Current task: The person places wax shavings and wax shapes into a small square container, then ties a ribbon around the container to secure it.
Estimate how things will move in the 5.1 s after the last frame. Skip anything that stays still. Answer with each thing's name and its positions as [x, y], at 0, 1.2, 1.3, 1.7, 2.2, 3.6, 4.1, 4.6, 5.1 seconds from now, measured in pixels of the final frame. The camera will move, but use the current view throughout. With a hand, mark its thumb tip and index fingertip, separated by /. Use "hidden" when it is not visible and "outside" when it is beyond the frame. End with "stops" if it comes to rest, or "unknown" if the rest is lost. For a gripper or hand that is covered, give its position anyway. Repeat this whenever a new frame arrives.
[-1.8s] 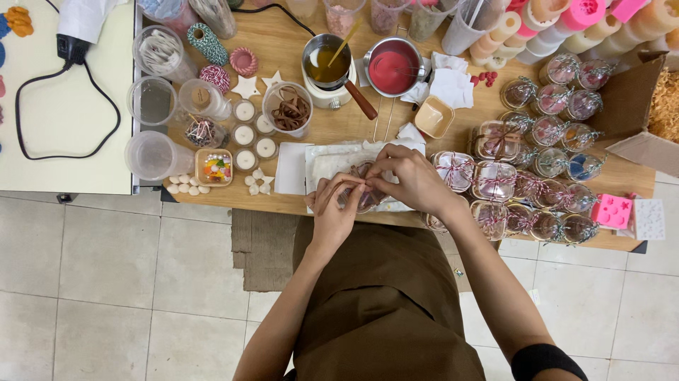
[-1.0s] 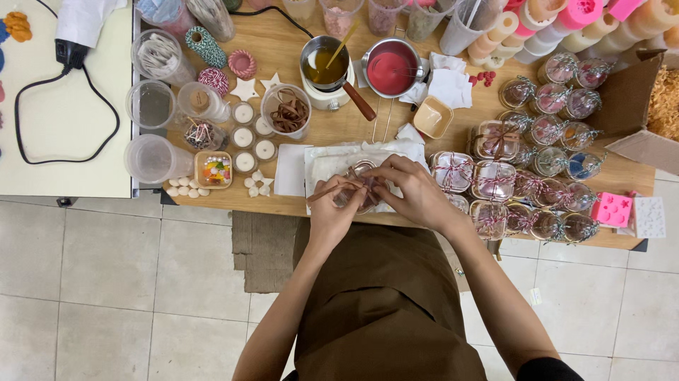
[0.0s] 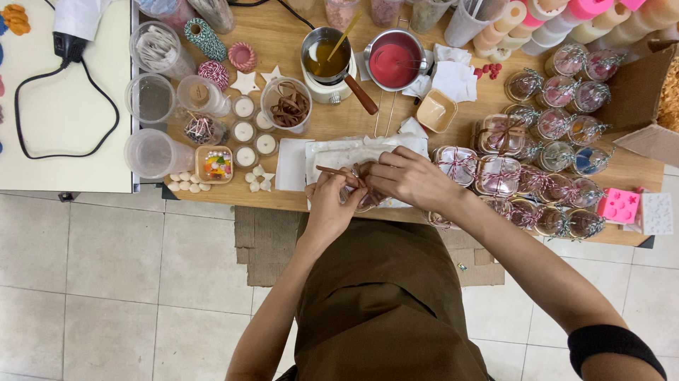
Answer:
brown ribbon: [360, 182] [366, 182] [366, 182] [363, 181] [365, 182] [364, 185] [365, 189] [372, 184] [373, 185]
left hand: [364, 192]/[356, 188] [364, 188]/[362, 179] [363, 188]/[362, 180] [362, 188]/[362, 184] [361, 189]/[361, 185] [354, 222]/[353, 217] [318, 210]/[317, 197] [347, 197]/[341, 181] [360, 186]/[356, 173]
right hand: [386, 191]/[374, 179] [374, 192]/[376, 184] [373, 191]/[376, 184] [375, 188]/[369, 177] [376, 188]/[368, 170] [391, 175]/[394, 153] [390, 199]/[406, 179] [389, 185]/[402, 157] [371, 210]/[391, 203]

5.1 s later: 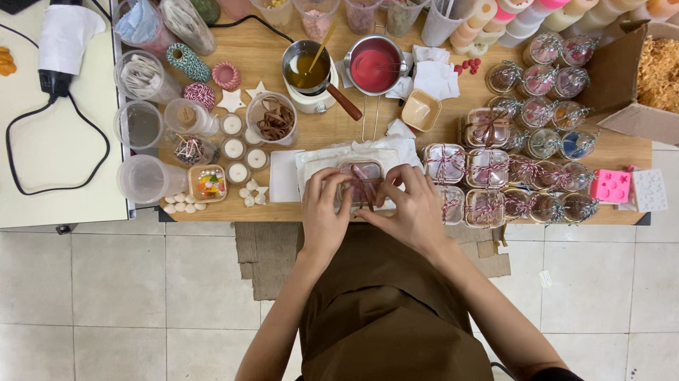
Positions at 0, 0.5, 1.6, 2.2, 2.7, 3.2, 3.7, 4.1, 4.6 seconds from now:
left hand: [351, 189]/[346, 177] [354, 190]/[353, 177] [356, 184]/[355, 178] [348, 180]/[350, 173] [362, 182]/[354, 166] [361, 188]/[346, 169] [362, 193]/[356, 188] [371, 203]/[366, 197] [364, 196]/[349, 185]
right hand: [363, 212]/[383, 203] [359, 207]/[370, 204] [389, 166]/[380, 170] [375, 174]/[372, 161] [379, 177]/[352, 163] [367, 173]/[359, 162] [367, 172]/[357, 162] [364, 176]/[354, 170] [371, 181]/[367, 170]

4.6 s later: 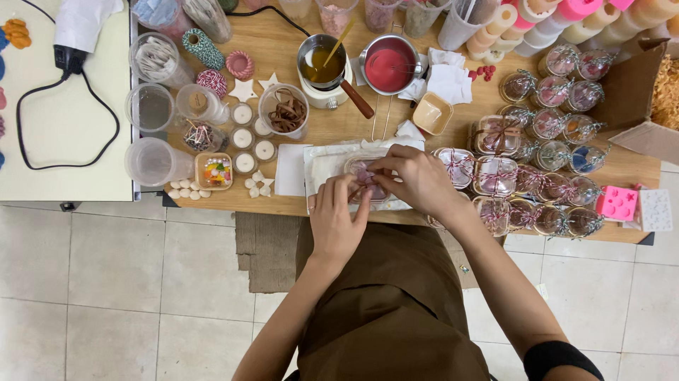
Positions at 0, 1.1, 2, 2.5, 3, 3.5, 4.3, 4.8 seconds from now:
brown ribbon: [366, 180] [363, 179] [364, 175] [368, 173] [372, 175] stops
left hand: [370, 194]/[356, 182] [358, 191]/[355, 187] [351, 176]/[349, 174] [362, 188]/[358, 186] [366, 177]/[370, 181] [368, 175]/[370, 166] [370, 174]/[371, 169] [371, 175]/[372, 172]

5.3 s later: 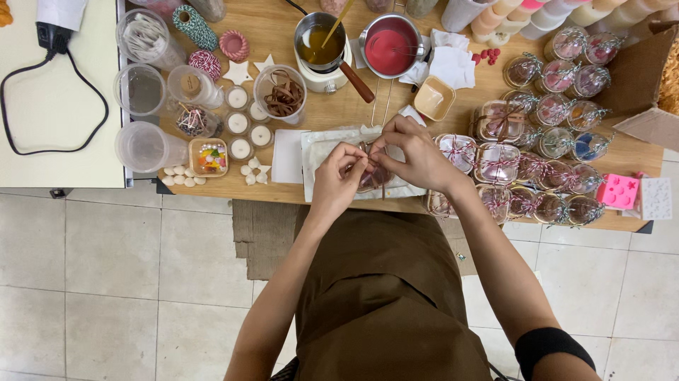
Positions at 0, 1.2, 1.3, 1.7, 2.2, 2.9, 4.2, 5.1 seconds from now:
left hand: [366, 161]/[365, 159] [365, 167]/[363, 164] [364, 168]/[362, 165] [362, 167]/[360, 164] [362, 167]/[359, 165] [358, 161]/[355, 165] [359, 166]/[357, 168] [359, 181]/[344, 173]
right hand: [377, 159]/[377, 152] [375, 170]/[366, 157] [375, 171]/[368, 158] [375, 171]/[370, 160] [374, 171]/[371, 161] [375, 174]/[370, 164] [380, 161]/[378, 154] [389, 161]/[386, 142]

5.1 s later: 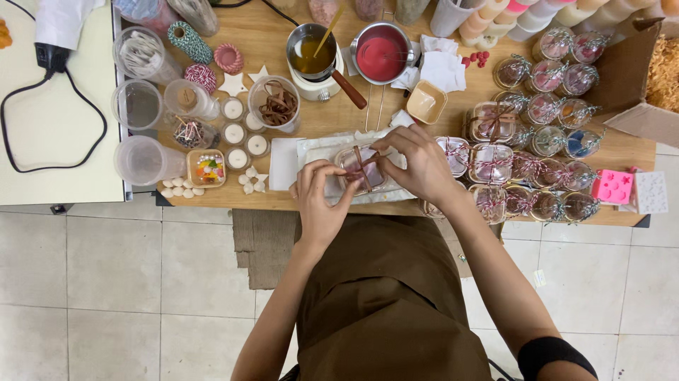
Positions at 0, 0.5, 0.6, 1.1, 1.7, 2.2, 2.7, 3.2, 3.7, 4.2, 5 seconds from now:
square container with clear lid and pink wax shapes: [359, 169] [351, 174] [351, 174] [352, 174] [471, 180] [492, 206] [491, 206] [499, 205] [489, 226] stops
brown ribbon: [361, 168] [352, 173] [351, 175] [352, 175] [472, 182] [493, 207] [494, 206] [501, 204] [489, 225] stops
open tan square container: [425, 103] [425, 103] [425, 103] [425, 103] [425, 103] [425, 103] [425, 103] [425, 103] [425, 103] [418, 106] [356, 173]
left hand: [355, 184]/[340, 177] [343, 188]/[314, 157] [342, 189]/[314, 159] [349, 195]/[325, 165] [364, 192]/[344, 158] [383, 193]/[367, 157] [380, 194]/[364, 158] [379, 195]/[362, 160] [382, 194]/[367, 158] [340, 191]/[319, 161] [364, 167]/[344, 137]
right hand: [384, 164]/[381, 146] [341, 208]/[378, 139] [340, 202]/[378, 138] [346, 202]/[385, 139] [452, 196]/[517, 153] [475, 216]/[541, 184] [476, 218]/[536, 184] [493, 207]/[563, 174] [452, 131]/[471, 95] [411, 126]/[428, 82] [367, 196]/[370, 132]

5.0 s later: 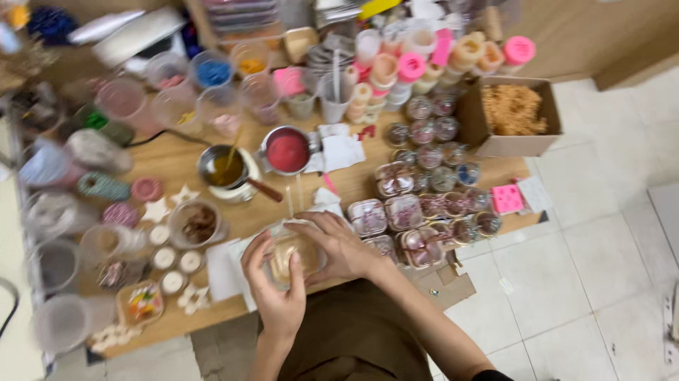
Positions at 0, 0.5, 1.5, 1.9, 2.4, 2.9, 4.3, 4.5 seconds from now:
open tan square container: [294, 259] [318, 248] stops
clump of orange shavings: hidden hidden [546, 135] [574, 107] [591, 89] [436, 160] [316, 250] [312, 248]
left hand: [295, 255]/[267, 238] [492, 220]/[493, 192] [495, 195]/[492, 172] [500, 194]/[498, 172] [498, 188]/[486, 169] [404, 236]/[393, 215] [319, 287]/[305, 261] [322, 292]/[311, 267]
right hand: [312, 276]/[293, 221] [539, 134]/[551, 126] [546, 129]/[559, 121] [572, 106]/[581, 105] [610, 65]/[593, 65] [437, 170]/[427, 135] [326, 249]/[324, 240] [332, 250]/[327, 243]

